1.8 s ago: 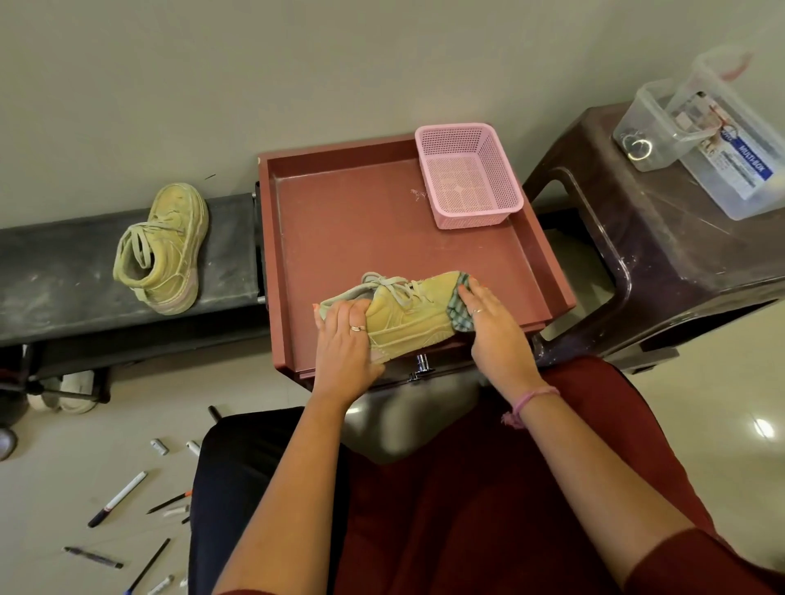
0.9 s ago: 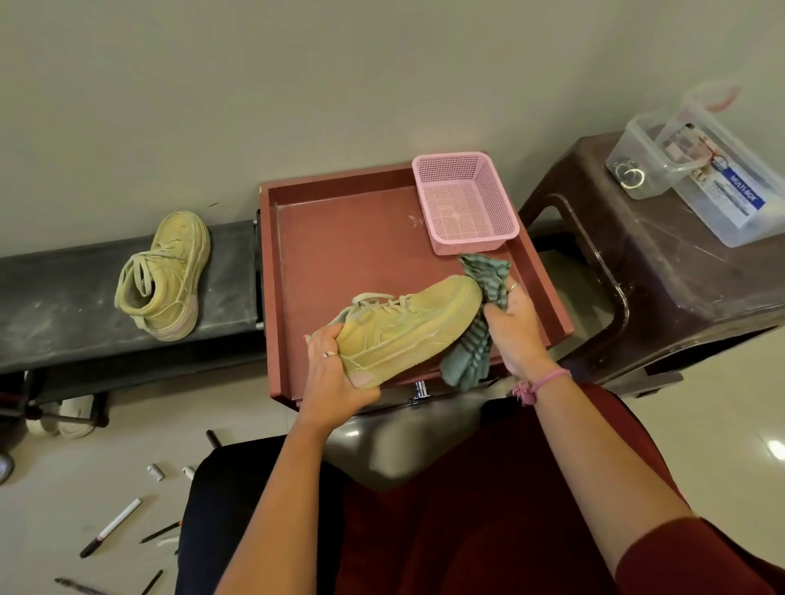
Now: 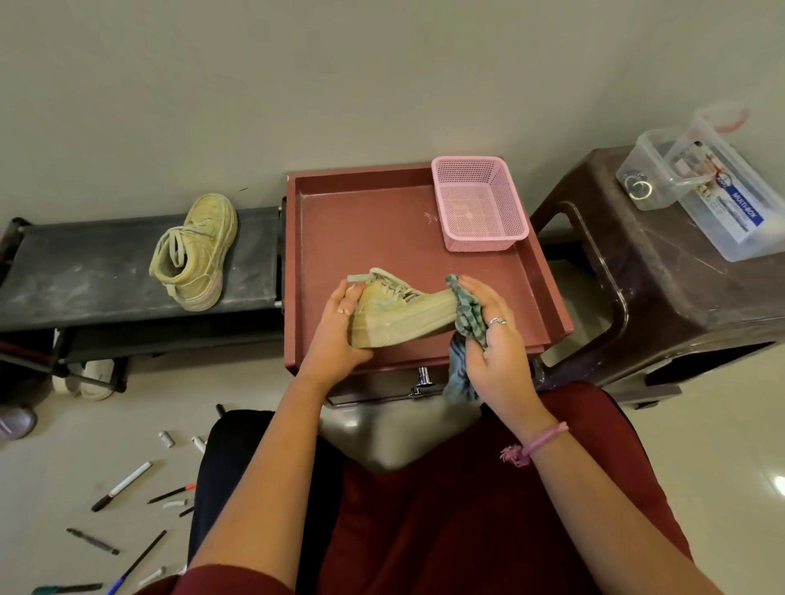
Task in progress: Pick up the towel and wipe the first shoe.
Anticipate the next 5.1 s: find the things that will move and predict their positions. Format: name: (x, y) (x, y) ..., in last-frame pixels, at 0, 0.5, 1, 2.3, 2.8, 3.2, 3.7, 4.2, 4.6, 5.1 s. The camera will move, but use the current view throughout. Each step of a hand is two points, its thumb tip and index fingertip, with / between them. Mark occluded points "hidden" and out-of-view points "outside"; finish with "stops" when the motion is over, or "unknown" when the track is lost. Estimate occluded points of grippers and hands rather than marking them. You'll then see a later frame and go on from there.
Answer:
yellow high-top sneaker: (396, 314) (364, 310) (367, 317) (372, 278) (350, 320) (365, 325) (369, 324) (354, 331) (348, 334) (353, 315)
green checked towel: (465, 331) (413, 319) (412, 319) (415, 326) (387, 363) (353, 365) (355, 366) (364, 377) (378, 365) (340, 335)
left hand: (377, 357)/(364, 282) (386, 345)/(391, 297) (372, 346)/(374, 306) (353, 297)/(346, 267) (351, 341)/(308, 310) (357, 385)/(327, 327) (369, 383)/(336, 329) (357, 377)/(327, 330) (331, 354)/(310, 331) (311, 337)/(305, 330)
right hand: (475, 341)/(461, 282) (420, 340)/(402, 300) (433, 337)/(410, 287) (419, 321)/(405, 278) (392, 359)/(378, 312) (373, 375)/(329, 337) (376, 362)/(343, 336) (388, 379)/(367, 331) (397, 370)/(387, 314) (371, 361)/(349, 304)

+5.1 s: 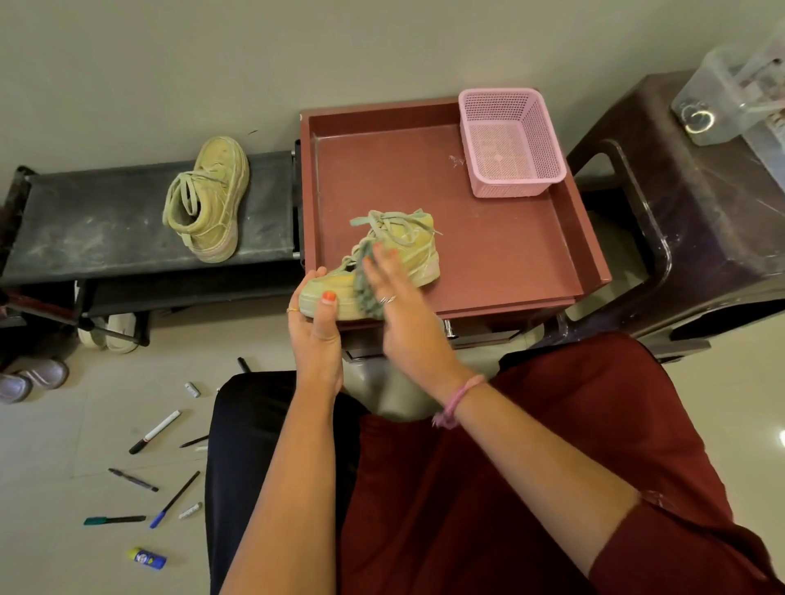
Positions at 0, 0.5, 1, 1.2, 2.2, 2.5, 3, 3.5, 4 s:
green checked towel: (367, 282) (400, 301) (350, 315) (396, 303) (393, 315) (401, 282) (410, 280) (362, 329) (390, 325)
left hand: (339, 283)/(328, 279) (340, 289)/(333, 282) (333, 287)/(340, 284) (332, 289)/(329, 284) (336, 285)/(335, 283) (339, 284)/(335, 279) (340, 289)/(335, 282) (340, 287)/(342, 282) (356, 281)/(318, 277)
right hand: (400, 310)/(376, 249) (418, 317)/(407, 260) (381, 319)/(354, 292) (415, 307)/(395, 269) (416, 301)/(400, 259) (412, 312)/(403, 258) (434, 308)/(413, 264) (388, 310)/(367, 278) (412, 328)/(390, 281)

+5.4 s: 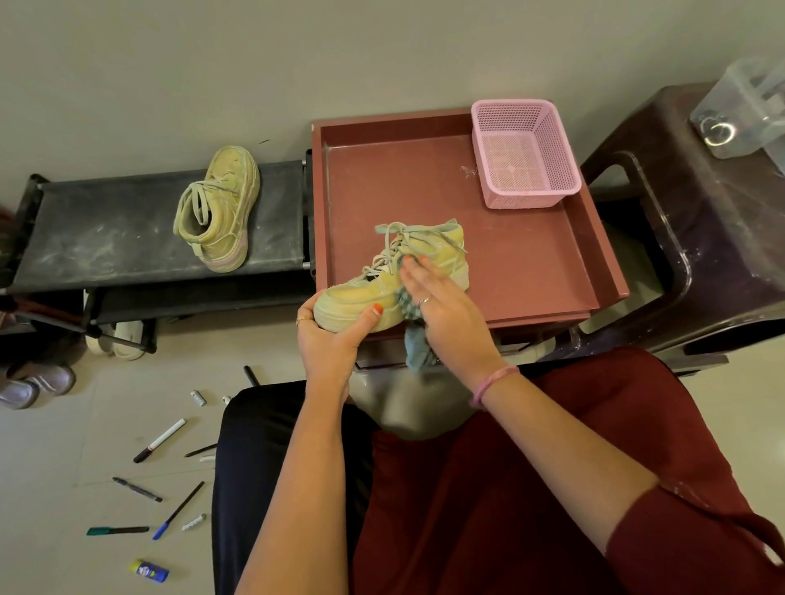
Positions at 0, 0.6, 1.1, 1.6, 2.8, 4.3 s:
yellow high-top sneaker: (392, 277) (390, 282) (397, 275) (395, 278) (398, 277) (413, 276)
green checked towel: (412, 313) (409, 265) (399, 325) (422, 304) (415, 297) (505, 282)
left hand: (377, 313)/(334, 295) (382, 313)/(334, 294) (383, 317)/(336, 295) (378, 312)/(335, 299) (379, 314)/(336, 299) (379, 303)/(354, 294)
right hand: (433, 311)/(407, 267) (437, 281)/(416, 245) (431, 310)/(401, 273) (448, 306)/(430, 261) (436, 296)/(421, 278) (511, 282)/(518, 246)

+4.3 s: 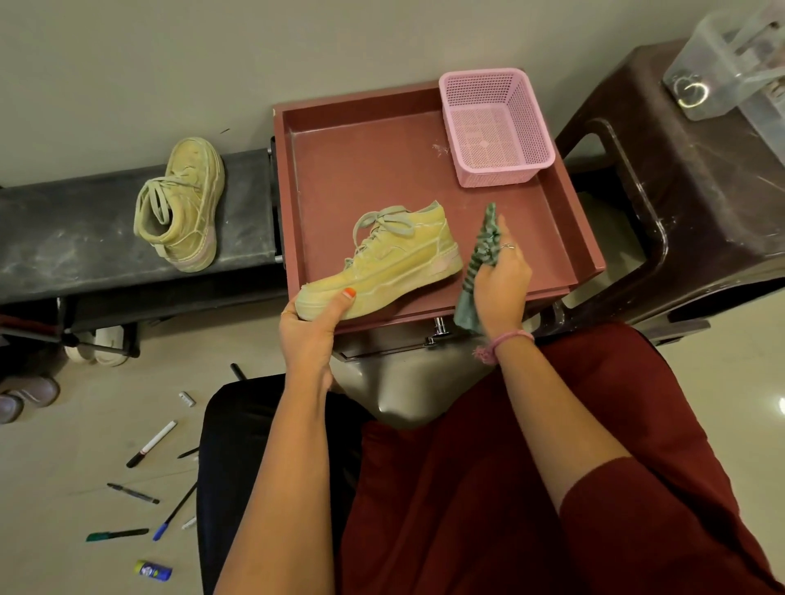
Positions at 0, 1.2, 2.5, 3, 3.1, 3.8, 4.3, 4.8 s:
green checked towel: (480, 264) (424, 229) (395, 230) (420, 225) (435, 213) (437, 217) (406, 244) (395, 251)
right hand: (485, 263)/(491, 225) (439, 249)/(431, 197) (418, 242)/(420, 199) (444, 243)/(441, 197) (450, 230)/(448, 186) (451, 234)/(453, 185) (429, 251)/(419, 212) (417, 262)/(413, 220)

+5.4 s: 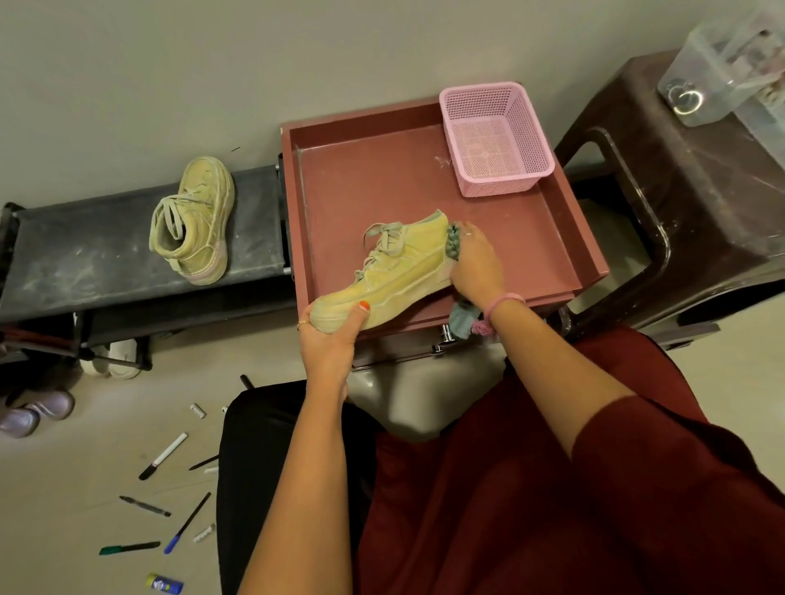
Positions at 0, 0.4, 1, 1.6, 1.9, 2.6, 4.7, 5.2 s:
yellow high-top sneaker: (390, 272) (391, 261) (388, 267) (393, 260) (386, 264) (395, 250) (361, 272) (354, 268)
green checked towel: (456, 270) (380, 325) (453, 308) (386, 317) (444, 253) (476, 293) (379, 233) (448, 260)
left hand: (362, 306)/(331, 300) (360, 295)/(336, 294) (358, 296)/(340, 292) (356, 289)/(338, 289) (359, 289)/(337, 291) (346, 280)/(330, 286) (361, 259)/(384, 252) (379, 280)/(401, 271)
right hand: (465, 264)/(458, 219) (412, 310)/(403, 268) (466, 280)/(452, 263) (410, 312)/(411, 266) (452, 279)/(463, 235) (486, 270)/(474, 227) (403, 247)/(383, 196) (388, 266)/(392, 244)

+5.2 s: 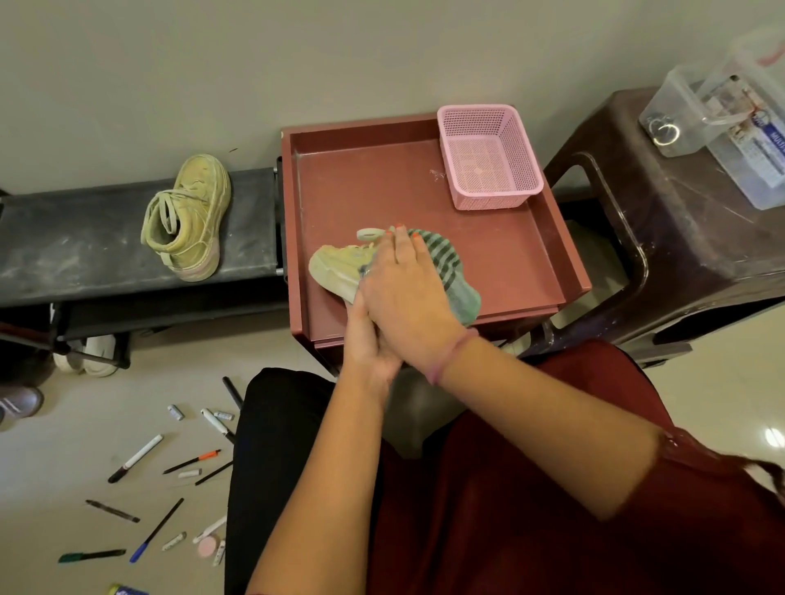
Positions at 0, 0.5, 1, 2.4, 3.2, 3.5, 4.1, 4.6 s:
yellow high-top sneaker: (350, 270) (359, 269) (361, 271) (323, 289) (344, 297) (344, 298) (338, 284) (340, 280)
green checked towel: (442, 266) (452, 283) (389, 287) (350, 291) (402, 309) (397, 315) (397, 297) (398, 303)
left hand: (374, 282)/(394, 276) (373, 288)/(391, 279) (353, 277)/(390, 271) (327, 295)/(348, 282) (339, 301)/(369, 284) (336, 302)/(362, 287) (326, 282)/(366, 276) (333, 280)/(369, 269)
right hand: (384, 268)/(388, 248) (390, 270)/(404, 248) (400, 318)/(386, 277) (359, 285)/(343, 263) (376, 266)/(373, 273) (384, 283)/(366, 273) (392, 263)/(376, 265) (395, 270)/(371, 243)

